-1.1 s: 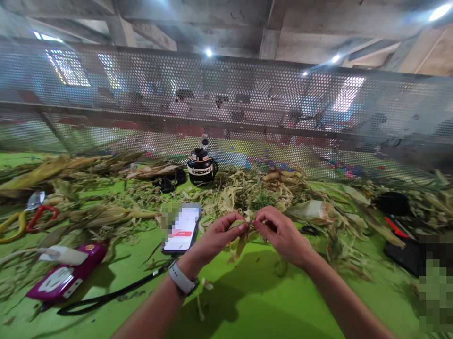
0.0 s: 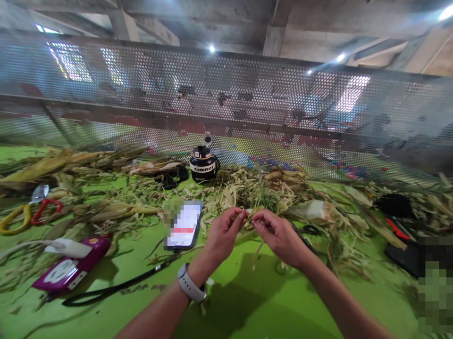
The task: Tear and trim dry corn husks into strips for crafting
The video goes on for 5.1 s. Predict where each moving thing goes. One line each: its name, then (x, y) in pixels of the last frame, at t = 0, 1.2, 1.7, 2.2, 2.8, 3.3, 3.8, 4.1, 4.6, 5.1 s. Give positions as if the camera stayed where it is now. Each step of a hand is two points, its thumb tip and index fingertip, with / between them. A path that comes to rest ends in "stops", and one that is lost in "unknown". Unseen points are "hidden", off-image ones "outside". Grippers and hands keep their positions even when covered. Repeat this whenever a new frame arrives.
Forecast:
small bundle of pale corn husk strips: (249, 218) (249, 221) (247, 221) (244, 223) (245, 228) (254, 219) (253, 218) (247, 217) stops
left hand: (246, 214)/(247, 221) (248, 215)/(244, 226) (249, 217)/(247, 222) (242, 214)/(241, 212) (247, 217)/(242, 215) (251, 223)/(249, 220) (253, 223)/(251, 219) (246, 216)/(240, 215) (250, 222)/(248, 220) (248, 219)/(244, 211)
right hand: (255, 224)/(252, 227) (255, 222)/(255, 225) (256, 223)/(251, 224) (249, 229)/(247, 219) (248, 237)/(242, 232) (258, 219)/(255, 222) (257, 219)/(258, 227) (250, 220)/(251, 222) (255, 219)/(253, 221) (256, 221)/(254, 223)

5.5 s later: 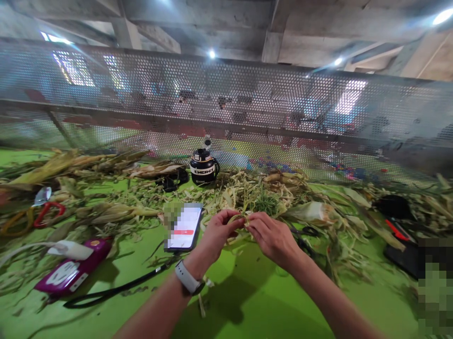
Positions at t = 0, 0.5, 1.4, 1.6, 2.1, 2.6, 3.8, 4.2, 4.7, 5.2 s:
small bundle of pale corn husk strips: (246, 220) (247, 221) (252, 224) (253, 227) (254, 228) (254, 231) (249, 228) (244, 231) (242, 226) (248, 219)
left hand: (246, 219)/(242, 216) (248, 221)/(243, 222) (252, 224)/(247, 222) (254, 225)/(251, 222) (254, 228)/(248, 222) (249, 226)/(244, 218) (248, 225)/(246, 223) (242, 222)/(241, 224) (246, 232)/(249, 236) unknown
right hand: (250, 229)/(247, 228) (253, 224)/(251, 225) (255, 220)/(252, 223) (256, 219)/(254, 221) (254, 218)/(254, 222) (252, 219)/(252, 223) (259, 218)/(256, 217) (254, 234)/(247, 233) (249, 231)/(247, 232) (251, 223)/(251, 223)

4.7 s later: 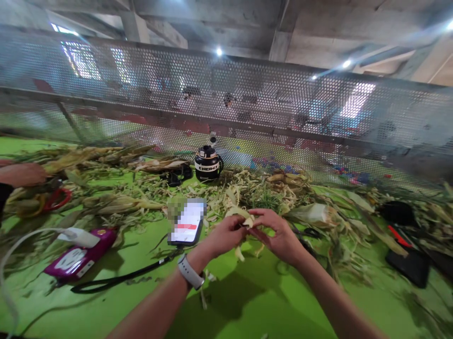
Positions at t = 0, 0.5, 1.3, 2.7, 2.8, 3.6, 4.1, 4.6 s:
small bundle of pale corn husk strips: (246, 223) (252, 216) (253, 215) (249, 220) (247, 220) (252, 218) stops
right hand: (252, 228)/(250, 229) (254, 220)/(255, 221) (281, 203)/(278, 207) (256, 217)/(253, 227) (250, 221)/(249, 226) (256, 218)/(257, 217) (258, 218)/(256, 215) (261, 217)/(258, 212)

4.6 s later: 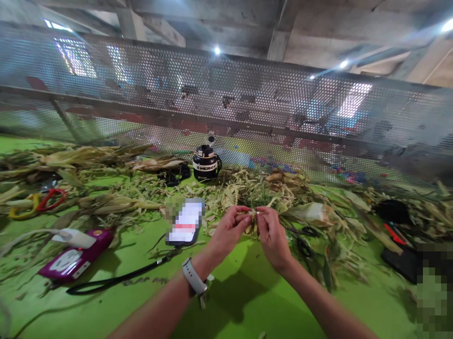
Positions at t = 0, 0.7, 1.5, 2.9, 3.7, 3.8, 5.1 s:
small bundle of pale corn husk strips: (253, 218) (252, 223) (247, 222) (252, 222) (263, 244) (261, 234) (243, 222)
left hand: (255, 219)/(251, 212) (251, 218)/(252, 216) (247, 216)/(245, 225) (256, 226)/(252, 228) (269, 248)/(261, 256) (262, 235)/(258, 239) (249, 217)/(247, 213)
right hand: (260, 216)/(256, 211) (252, 220)/(250, 224) (249, 225)/(248, 222) (254, 220)/(254, 220) (254, 213)/(254, 219) (260, 207)/(257, 217) (241, 236)/(244, 241)

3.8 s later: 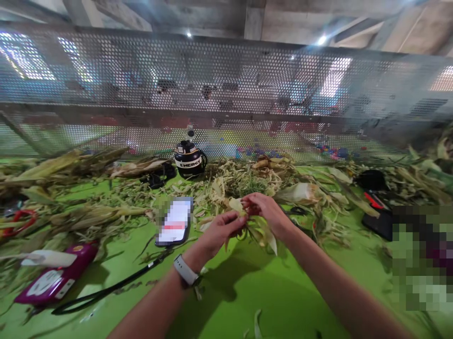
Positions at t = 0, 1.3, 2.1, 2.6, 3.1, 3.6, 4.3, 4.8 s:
small bundle of pale corn husk strips: (249, 221) (232, 212) (240, 216) (241, 214) (244, 214) (242, 212) (248, 223) (249, 221)
left hand: (249, 222)/(247, 226) (236, 206)/(234, 203) (241, 211)/(241, 212) (245, 213)/(246, 217) (246, 216)/(245, 220) (245, 215)/(244, 221) (248, 218)/(242, 228) (246, 217)/(243, 227)
right hand: (246, 195)/(244, 205) (232, 226)/(236, 230) (241, 235)/(241, 238) (249, 222)/(250, 215) (253, 219)/(254, 211) (264, 209)/(266, 207) (249, 221)/(249, 227) (259, 215)/(260, 218)

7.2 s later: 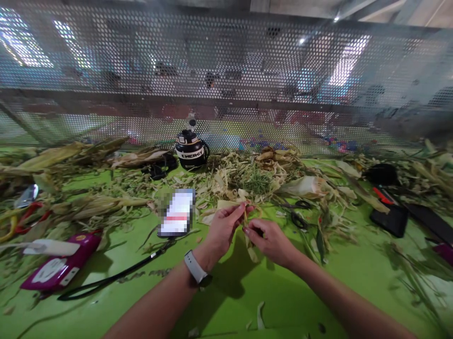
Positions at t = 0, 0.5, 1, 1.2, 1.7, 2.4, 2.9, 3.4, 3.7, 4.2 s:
small bundle of pale corn husk strips: (245, 215) (244, 213) (251, 210) (253, 213) (255, 216) (254, 212) (256, 217) (257, 217) (255, 212) (260, 215)
left hand: (249, 207)/(250, 206) (248, 208)/(245, 207) (249, 207)/(248, 213) (250, 210)/(248, 219) (256, 221)/(250, 229) (253, 216)/(251, 230) (256, 221)/(251, 232) (257, 222)/(252, 225) (258, 228)/(255, 229) (259, 227)/(260, 226)
right hand: (246, 230)/(256, 240) (244, 237)/(250, 245) (266, 204)/(265, 216) (257, 214)/(263, 223) (260, 207)/(266, 217) (264, 204)/(269, 213) (258, 208)/(260, 220) (262, 208)/(264, 217) (256, 215)/(255, 214) (254, 214)/(257, 213)

